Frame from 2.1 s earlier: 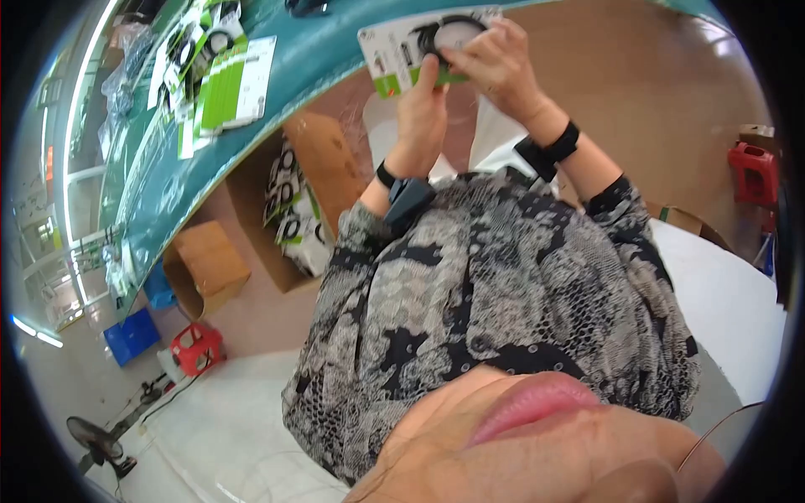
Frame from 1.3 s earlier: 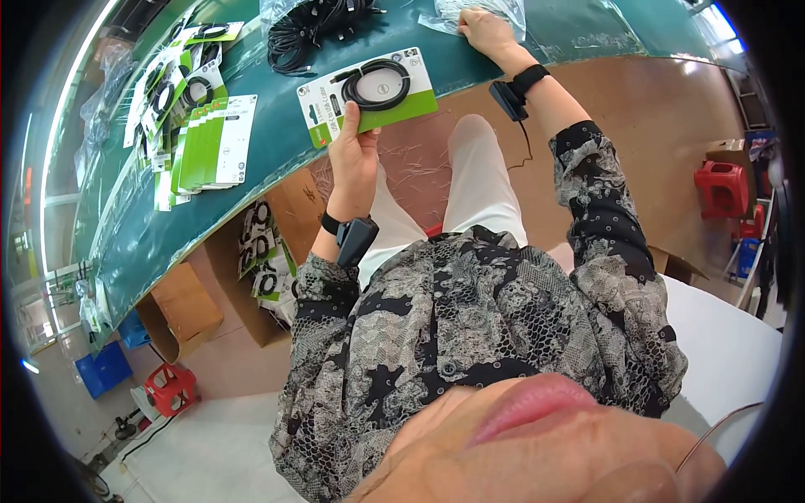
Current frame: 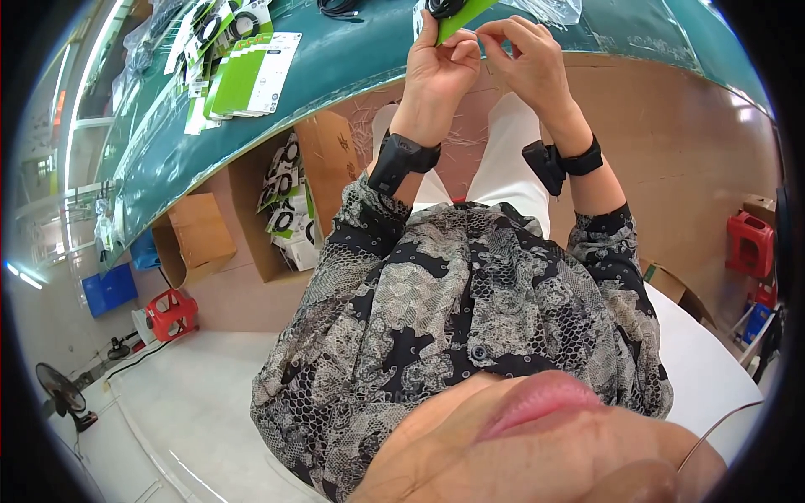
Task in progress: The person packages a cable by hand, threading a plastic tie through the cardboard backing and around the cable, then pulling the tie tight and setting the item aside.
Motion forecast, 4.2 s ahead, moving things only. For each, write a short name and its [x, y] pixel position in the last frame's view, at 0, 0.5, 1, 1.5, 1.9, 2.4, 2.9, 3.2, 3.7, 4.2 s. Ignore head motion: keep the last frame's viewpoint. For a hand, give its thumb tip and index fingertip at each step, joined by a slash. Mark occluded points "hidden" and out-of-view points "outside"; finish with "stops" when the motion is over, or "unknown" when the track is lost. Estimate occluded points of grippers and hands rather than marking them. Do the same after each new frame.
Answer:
green and white card with coiled black cable: [450, 13] [465, 15] [463, 17] [450, 14] [441, 25] [444, 23] [465, 39] [503, 92] [534, 116] [555, 141]
white plastic zip tie: [475, 33] [489, 48] [500, 62] [490, 60] [480, 57] [467, 55] [461, 0] [478, 20] hidden hidden
left hand: [417, 10]/[438, 16] [427, 15]/[453, 15] [436, 23]/[446, 21] [435, 26]/[440, 17] [437, 36]/[430, 21] [435, 36]/[425, 18] [462, 64]/[441, 26] [483, 66]/[478, 28] [508, 110]/[529, 72] [509, 127]/[540, 122]
right hand: [488, 38]/[487, 29] [483, 35]/[482, 22] [493, 42]/[499, 23] [474, 49]/[465, 39] [470, 49]/[469, 46] [478, 61]/[477, 58] [482, 91]/[479, 84] [480, 104]/[483, 93] [494, 101]/[497, 85] [491, 124]/[493, 109]

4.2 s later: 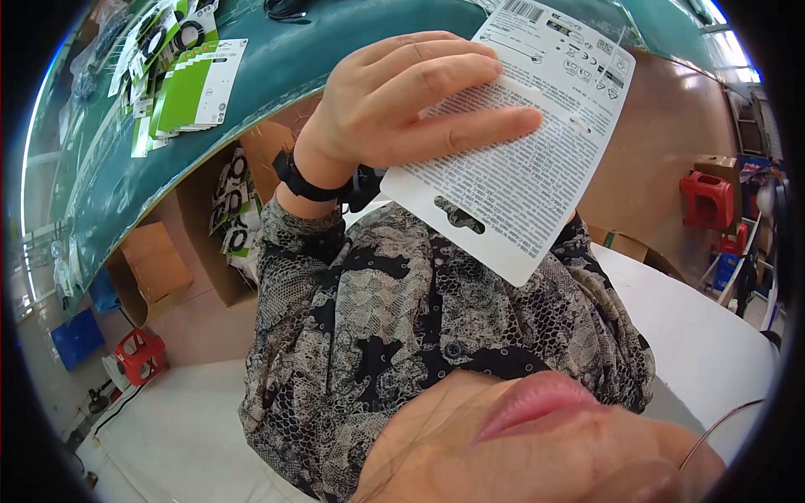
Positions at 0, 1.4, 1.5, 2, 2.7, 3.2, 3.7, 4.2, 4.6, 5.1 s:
green and white card with coiled black cable: [522, 132] [435, 16] [428, 19] [413, 23] [412, 25] [475, 67] [471, 83] [474, 80] [488, 80] [461, 71]
white plastic zip tie: hidden [472, 72] [472, 69] [454, 63] [446, 53] [461, 87] [474, 119] [458, 117] [467, 114] [458, 101]
left hand: [483, 122]/[520, 116] [426, 36]/[414, 14] [412, 37]/[401, 15] [412, 37]/[397, 17] [435, 49]/[420, 26] [458, 79]/[465, 47] [456, 116]/[455, 69] [435, 93]/[444, 67] [454, 78]/[467, 68] [431, 85]/[445, 63]
right hand: [452, 121]/[454, 106] [509, 54]/[511, 42] [507, 47]/[508, 35] [468, 43]/[466, 28] [463, 49]/[455, 32] [478, 53]/[490, 43] [529, 37]/[519, 25] [504, 107]/[487, 65] [484, 111]/[481, 64] [469, 101]/[476, 61]

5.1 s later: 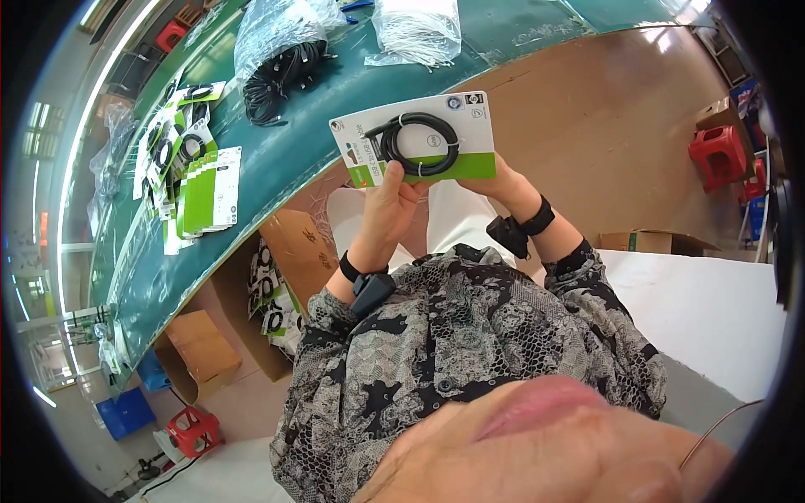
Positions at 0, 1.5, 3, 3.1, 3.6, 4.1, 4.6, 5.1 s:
green and white card with coiled black cable: [415, 140] [381, 111] [375, 123] [374, 122] [383, 127] [381, 132] [358, 123] [309, 167]
white plastic zip tie: [419, 169] [393, 130] [389, 143] [383, 142] [375, 142] [369, 144] [346, 136] [302, 186]
left hand: [391, 162]/[400, 136] [360, 131]/[364, 110] [350, 128]/[356, 111] [349, 124]/[355, 107] [397, 146]/[385, 125] [390, 144]/[385, 124] [375, 140]/[366, 121] [325, 186]/[315, 172]
right hand: [429, 166]/[424, 127] [396, 116]/[386, 106] [403, 95]/[395, 82] [402, 103]/[395, 93] [396, 106]/[413, 104] [398, 118]/[396, 103] [397, 82]/[392, 77] [377, 20]/[376, 14]

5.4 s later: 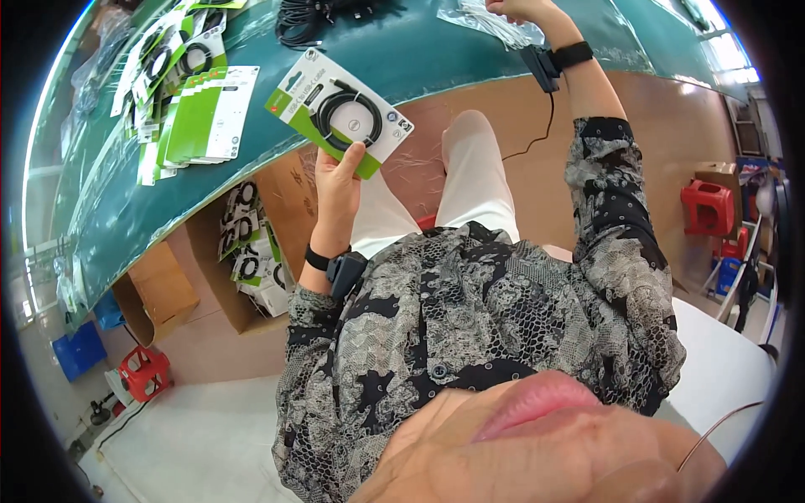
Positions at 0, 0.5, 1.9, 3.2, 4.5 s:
green and white card with coiled black cable: [340, 113] [404, 76] [408, 59] [439, 62] [425, 61]
white plastic zip tie: [327, 136] [388, 93] hidden hidden [407, 77]
left hand: [356, 143]/[347, 125] [418, 107]/[409, 86] [378, 62]/[415, 59] [398, 67]/[437, 76] [442, 92]/[431, 66]
right hand: [492, 9]/[491, 9] [494, 30]/[497, 28] [469, 84]/[468, 77] [462, 89]/[461, 82] [467, 96]/[457, 93]

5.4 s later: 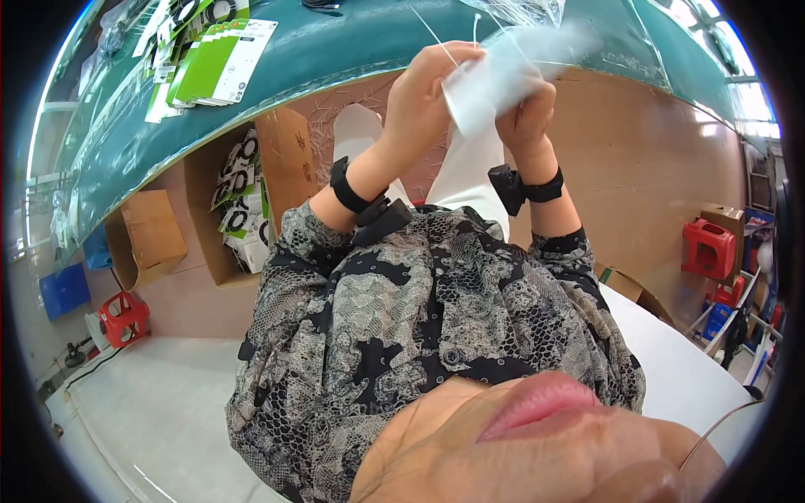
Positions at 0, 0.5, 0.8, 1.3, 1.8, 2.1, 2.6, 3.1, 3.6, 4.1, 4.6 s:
green and white card with coiled black cable: [509, 73] [526, 125] [404, 27] [520, 113] [520, 131] [527, 136] [528, 138] [516, 158] [431, 36] [420, 26] [408, 22]
white plastic zip tie: [434, 35] [441, 66] [485, 63] [428, 64] [433, 80] [444, 82] [445, 84] [437, 113] [482, 94] [488, 78] [481, 73]
left hand: [470, 81]/[468, 51] [474, 93]/[485, 73] [449, 89]/[437, 64] [488, 100]/[482, 62] [487, 116]/[481, 80] [487, 122]/[485, 86] [490, 123]/[492, 89] [472, 121]/[484, 98] [426, 59]/[423, 38] [428, 59]/[422, 29] [429, 53]/[428, 29]
right hand: [495, 71]/[507, 66] [492, 117]/[517, 85] [505, 85]/[521, 84] [513, 123]/[504, 66] [565, 126]/[518, 91] [576, 139]/[544, 110] [582, 123]/[548, 93] [538, 83]/[496, 55] [475, 131]/[476, 74] [478, 83]/[474, 74] [477, 77]/[471, 70]

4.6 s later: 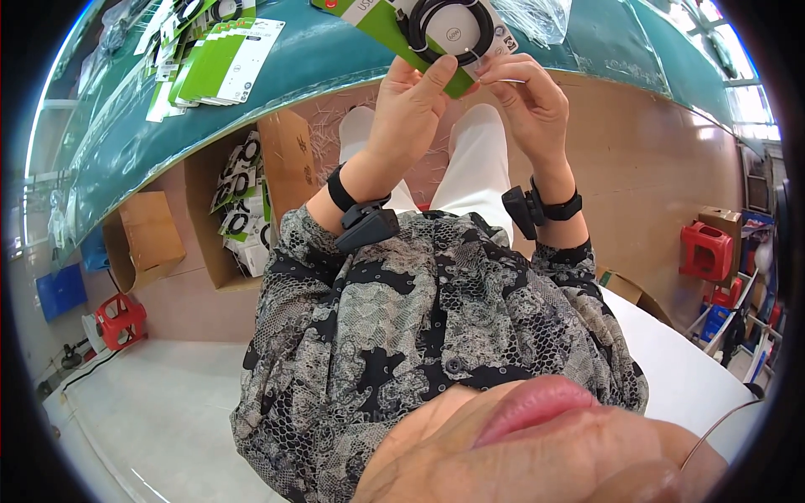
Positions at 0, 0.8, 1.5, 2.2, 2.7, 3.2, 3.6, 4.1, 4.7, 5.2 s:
green and white card with coiled black cable: [425, 25] [437, 26] [436, 26] [429, 26] [414, 25] [408, 25] [409, 26] [413, 27] [420, 27] [406, 25]
white plastic zip tie: [420, 48] [421, 45] [417, 40] [413, 42] [401, 41] [397, 43] [405, 49] [412, 54] [417, 57] [396, 45]
white plastic zip tie: [496, 79] [481, 58] [477, 55] [471, 50] [460, 44] [447, 48] [445, 48] [445, 49] [444, 54] [449, 54]
left hand: [445, 57]/[444, 33] [447, 56]/[447, 32] [444, 51]/[443, 31] [439, 51]/[436, 33] [427, 48]/[423, 33] [424, 52]/[418, 35] [432, 58]/[425, 35] [437, 61]/[425, 39] [438, 63]/[425, 41] [422, 53]/[420, 32]
right hand: [490, 83]/[486, 76] [500, 74]/[495, 67] [494, 51]/[509, 30] [490, 55]/[487, 45] [484, 54]/[478, 44] [464, 55]/[464, 44] [462, 55]/[461, 46] [461, 54]/[461, 46] [456, 54]/[457, 48] [462, 48]/[462, 38]

